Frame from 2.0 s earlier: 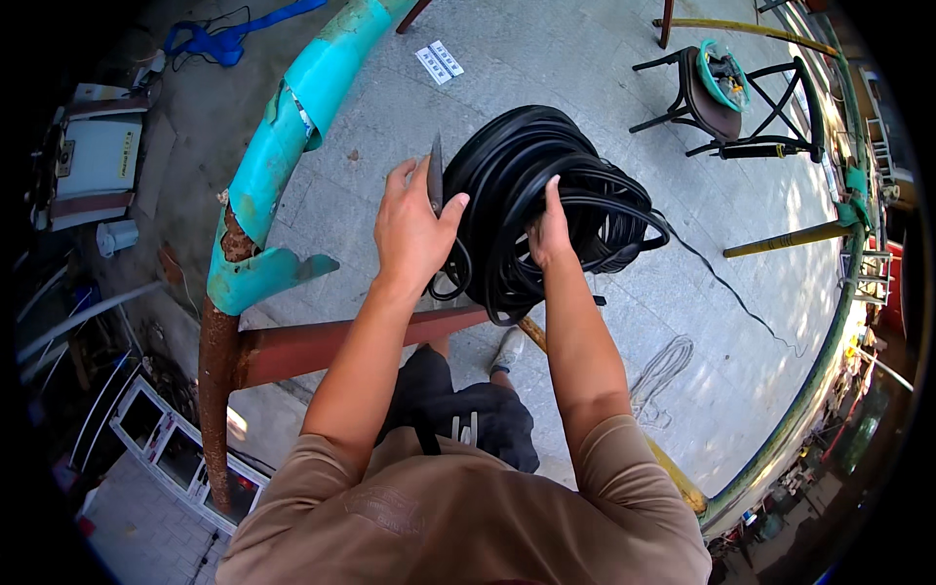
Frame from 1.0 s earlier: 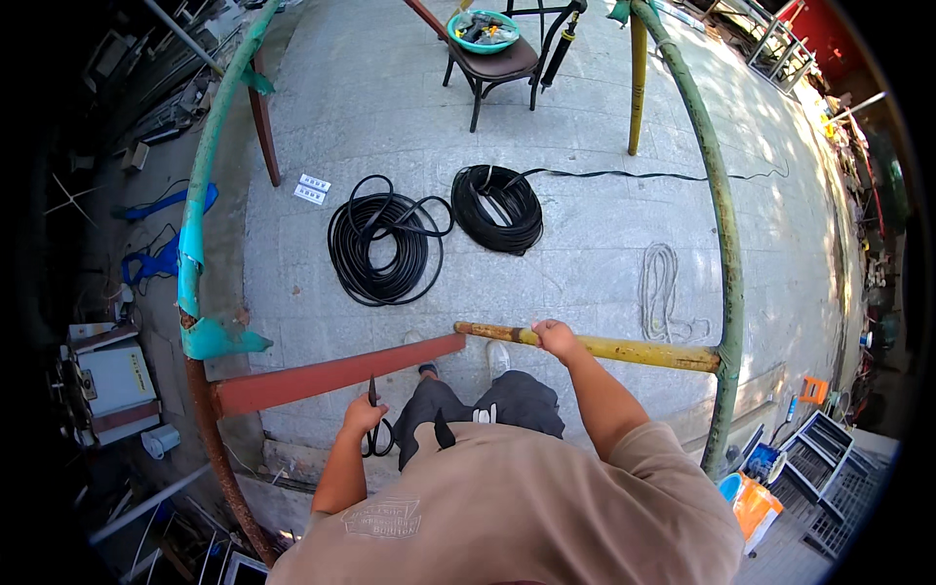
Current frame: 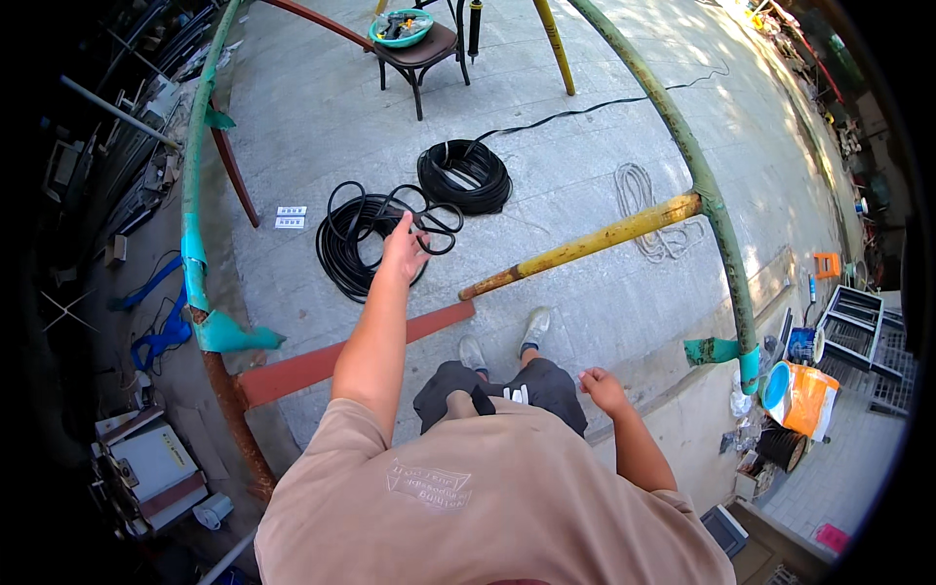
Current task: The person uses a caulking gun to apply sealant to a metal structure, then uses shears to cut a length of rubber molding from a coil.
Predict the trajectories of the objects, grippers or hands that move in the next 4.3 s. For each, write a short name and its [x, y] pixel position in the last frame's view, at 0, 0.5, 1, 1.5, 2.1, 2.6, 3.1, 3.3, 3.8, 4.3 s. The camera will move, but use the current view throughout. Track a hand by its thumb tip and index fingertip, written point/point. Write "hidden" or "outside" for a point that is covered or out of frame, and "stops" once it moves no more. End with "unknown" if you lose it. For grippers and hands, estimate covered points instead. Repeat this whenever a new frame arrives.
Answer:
left hand: [410, 222]/[416, 233] [444, 396]/[440, 402] [564, 361]/[557, 357] [623, 361]/[616, 360] [667, 347]/[661, 349] [697, 308]/[693, 312] [743, 189]/[738, 190] [754, 190]/[747, 191] [759, 190]/[757, 191] [793, 140]/[788, 141]
right hand: [582, 378]/[581, 384] [612, 448]/[608, 453] [688, 430]/[681, 433] [705, 458]/[700, 464] [731, 415]/[729, 422] [785, 280]/[780, 278] [767, 372]/[763, 375] [774, 330]/[768, 336] [819, 225]/[816, 227] [806, 265]/[802, 268]

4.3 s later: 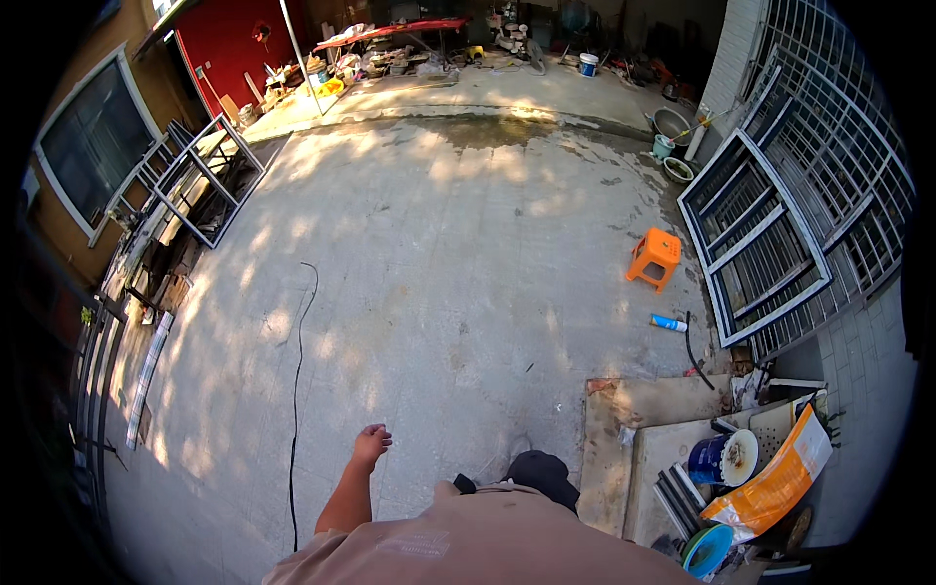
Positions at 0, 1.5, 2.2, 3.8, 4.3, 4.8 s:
left hand: [382, 432]/[384, 431] [445, 195]/[446, 201] [481, 140]/[479, 141] [532, 61]/[532, 63] [504, 74]/[505, 75] [507, 53]/[507, 57]
right hand: [606, 528]/[603, 533] [587, 265]/[588, 272] [583, 177]/[587, 183] [598, 107]/[599, 111] [556, 42]/[558, 44] [569, 62]/[571, 61]

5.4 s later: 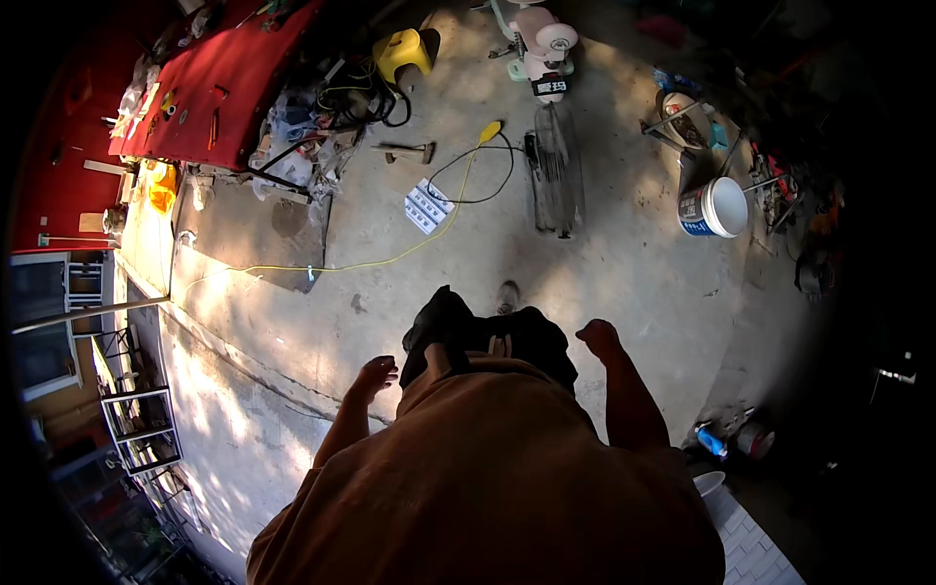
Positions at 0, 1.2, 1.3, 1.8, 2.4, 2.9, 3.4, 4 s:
black metal floor fan: [554, 170] [554, 170] [554, 170] [554, 170] [575, 156] [574, 153] [582, 169] [583, 171]
yellow extension cord with socket: [488, 132] [488, 132] [488, 132] [488, 132] [500, 138] [503, 142] [430, 154] [397, 180]
left hand: [394, 356]/[397, 357] [425, 168]/[424, 174] [428, 169]/[427, 175] [470, 160]/[465, 160] [492, 165]/[487, 158] [501, 168]/[497, 174] [431, 188]/[426, 200] [410, 214]/[413, 224]
right hand: [587, 335]/[591, 335] [529, 181]/[515, 186] [530, 182]/[516, 186] [542, 182]/[528, 178] [550, 179]/[533, 172] [551, 175]/[538, 167] [573, 179]/[567, 174] [604, 160]/[605, 159]

